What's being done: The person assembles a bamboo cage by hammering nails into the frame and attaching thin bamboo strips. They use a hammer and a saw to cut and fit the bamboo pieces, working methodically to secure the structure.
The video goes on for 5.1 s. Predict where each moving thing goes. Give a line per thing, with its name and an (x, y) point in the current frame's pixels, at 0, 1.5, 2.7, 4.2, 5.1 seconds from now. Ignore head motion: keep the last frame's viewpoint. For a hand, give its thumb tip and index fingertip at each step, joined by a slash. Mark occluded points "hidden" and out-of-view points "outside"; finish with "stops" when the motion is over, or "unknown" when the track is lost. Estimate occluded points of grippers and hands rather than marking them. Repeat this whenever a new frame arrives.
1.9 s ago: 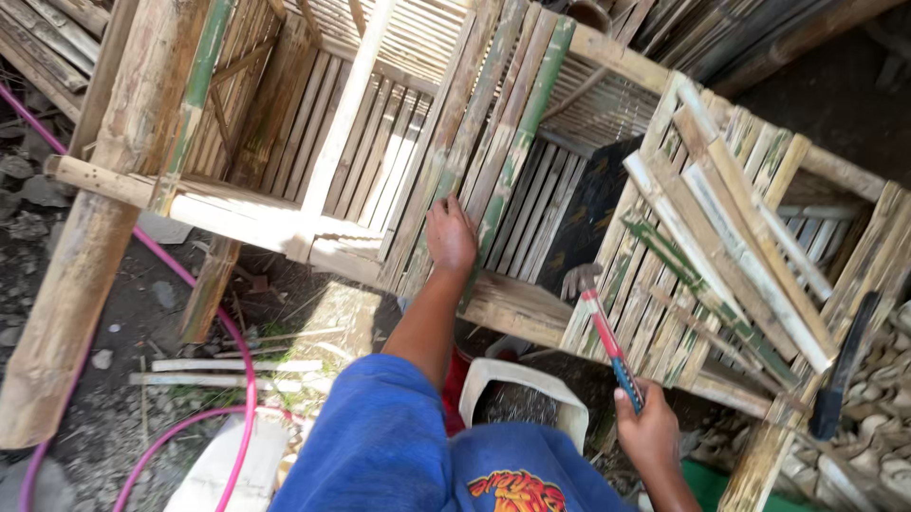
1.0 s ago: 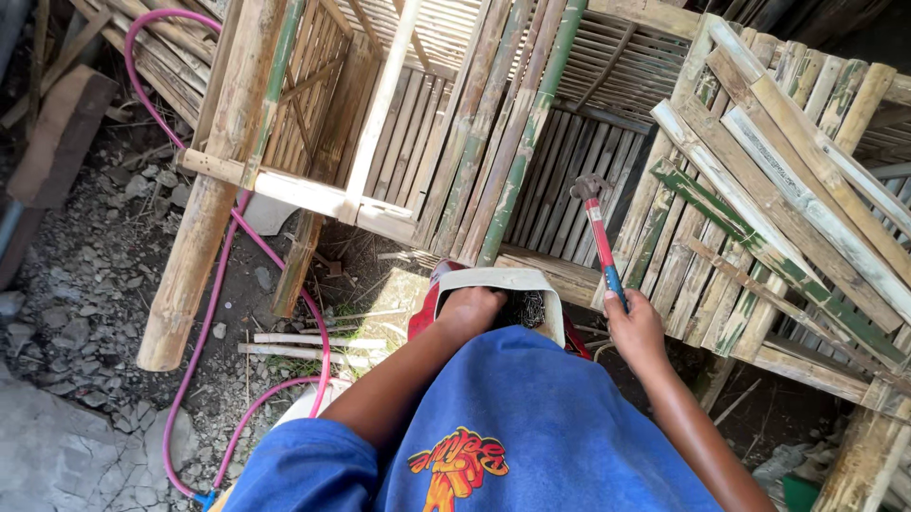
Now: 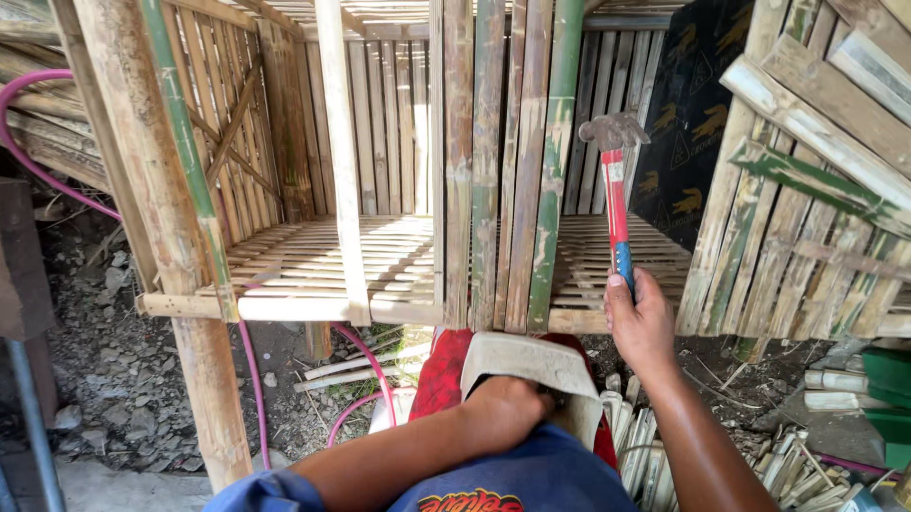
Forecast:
claw hammer with red and blue handle: (616, 206) outside outside (596, 299) (510, 326)
left hand: (533, 417)/(533, 411) outside outside (498, 405)/(511, 376) (410, 438)/(419, 429)
right hand: (612, 272)/(611, 281) (538, 66)/(547, 88) (550, 68)/(546, 81) (596, 352)/(592, 370) (511, 363)/(498, 377)

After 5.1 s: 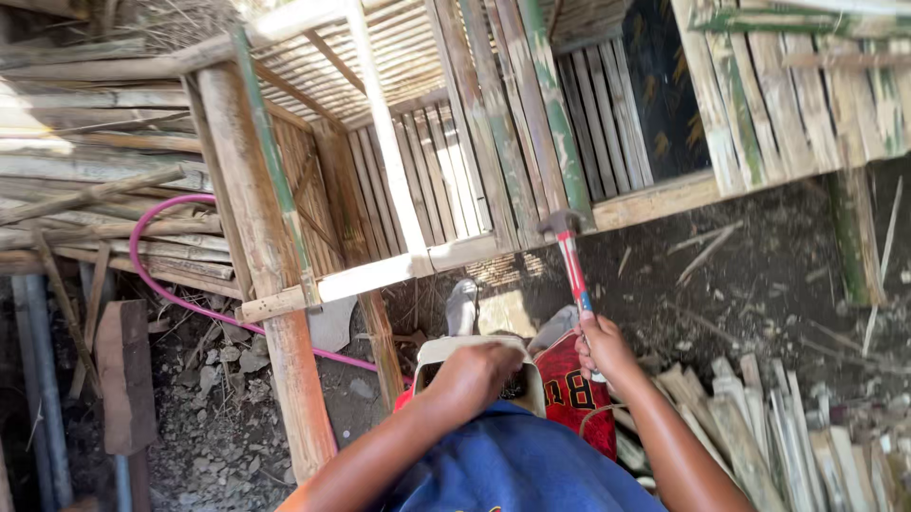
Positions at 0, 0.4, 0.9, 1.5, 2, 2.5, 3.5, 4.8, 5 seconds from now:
claw hammer with red and blue handle: (576, 282) (576, 278) (564, 267) (576, 268) (590, 257) (592, 277) (552, 231) (474, 167) (474, 167)
thin brown bamboo strip: (851, 60) hidden hidden hidden hidden hidden hidden (909, 73) outside
left hand: (508, 370)/(515, 362) (520, 217)/(529, 209) (534, 220)/(538, 216) (533, 205)/(550, 189) (533, 175)/(545, 149) (530, 173)/(543, 148) (470, 263)/(473, 243) (555, 212)/(547, 202) (627, 154)/(602, 149)
right hand: (587, 315)/(580, 334) (568, 335)/(553, 348) (541, 320)/(540, 330) (556, 330)/(549, 344) (556, 322)/(548, 336) (550, 320)/(548, 317) (549, 276)/(560, 284) (693, 154)/(678, 140) (703, 152)/(685, 121)

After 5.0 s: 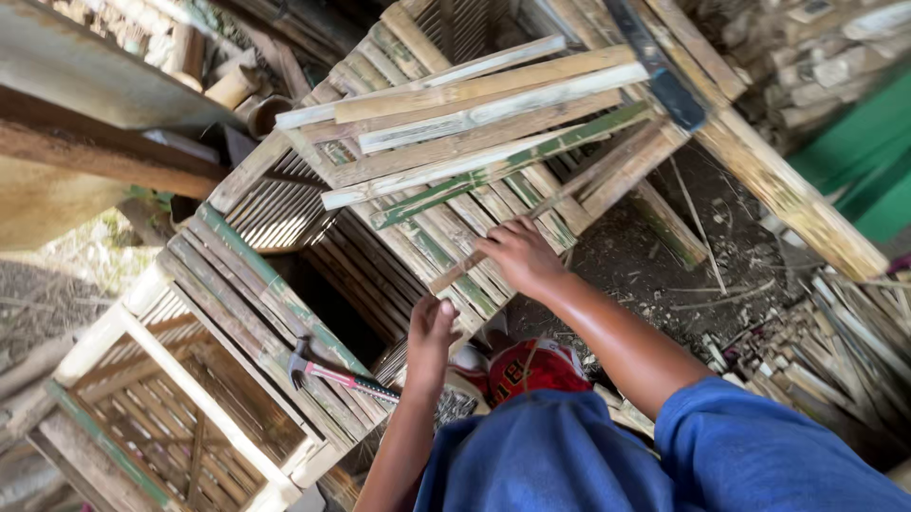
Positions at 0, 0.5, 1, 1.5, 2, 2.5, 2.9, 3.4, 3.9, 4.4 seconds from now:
thin brown bamboo strip: (548, 203) (586, 151) (637, 116) outside outside outside outside outside (910, 141) (780, 154)
machete with black handle: (649, 57) (649, 57) (597, 61) (807, 162) (859, 197) outside outside (875, 118) (778, 169) (691, 178)
left hand: (444, 305)/(433, 296) (492, 203)/(492, 194) (559, 132)/(570, 138) (893, 14)/(835, 93) outside outside outside outside (895, 194)/outside (755, 208)/(758, 199)
right hand: (506, 253)/(477, 239) (607, 152)/(618, 118) (598, 147)/(617, 129) (725, 253)/(736, 257) (736, 263)/(741, 262) (805, 224)/(808, 216) (806, 211)/(828, 203) (735, 221)/(749, 214) (702, 216)/(705, 215) (626, 231)/(633, 239)

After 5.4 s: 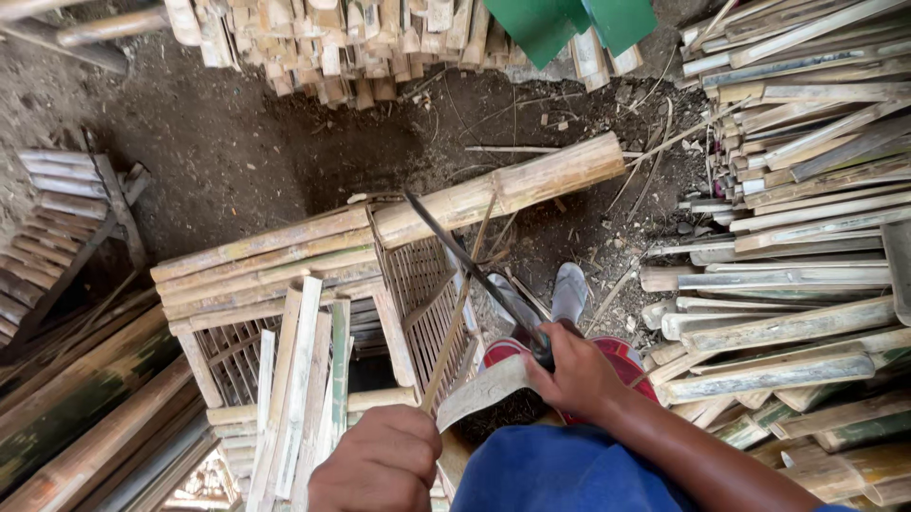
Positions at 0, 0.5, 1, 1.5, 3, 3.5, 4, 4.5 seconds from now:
thin brown bamboo strip: (450, 338) (449, 346) (452, 329) (452, 330) (310, 262) (388, 309) (409, 312) (403, 330)
machete with black handle: (478, 276) (502, 262) (512, 252) (467, 333) (558, 231) (551, 308) (410, 291) (479, 229)
left hand: outside outside outside/(356, 511) outside/(353, 498) (328, 219)/(359, 236) (282, 391)/(313, 379) (326, 406)/(354, 395) (287, 419)/(335, 412)
right hand: (531, 371)/(545, 335) (539, 324)/(550, 300) (547, 325)/(557, 306) (538, 398)/(545, 361) (574, 299)/(594, 280) (546, 321)/(558, 290) (496, 362)/(506, 327) (510, 299)/(526, 283)

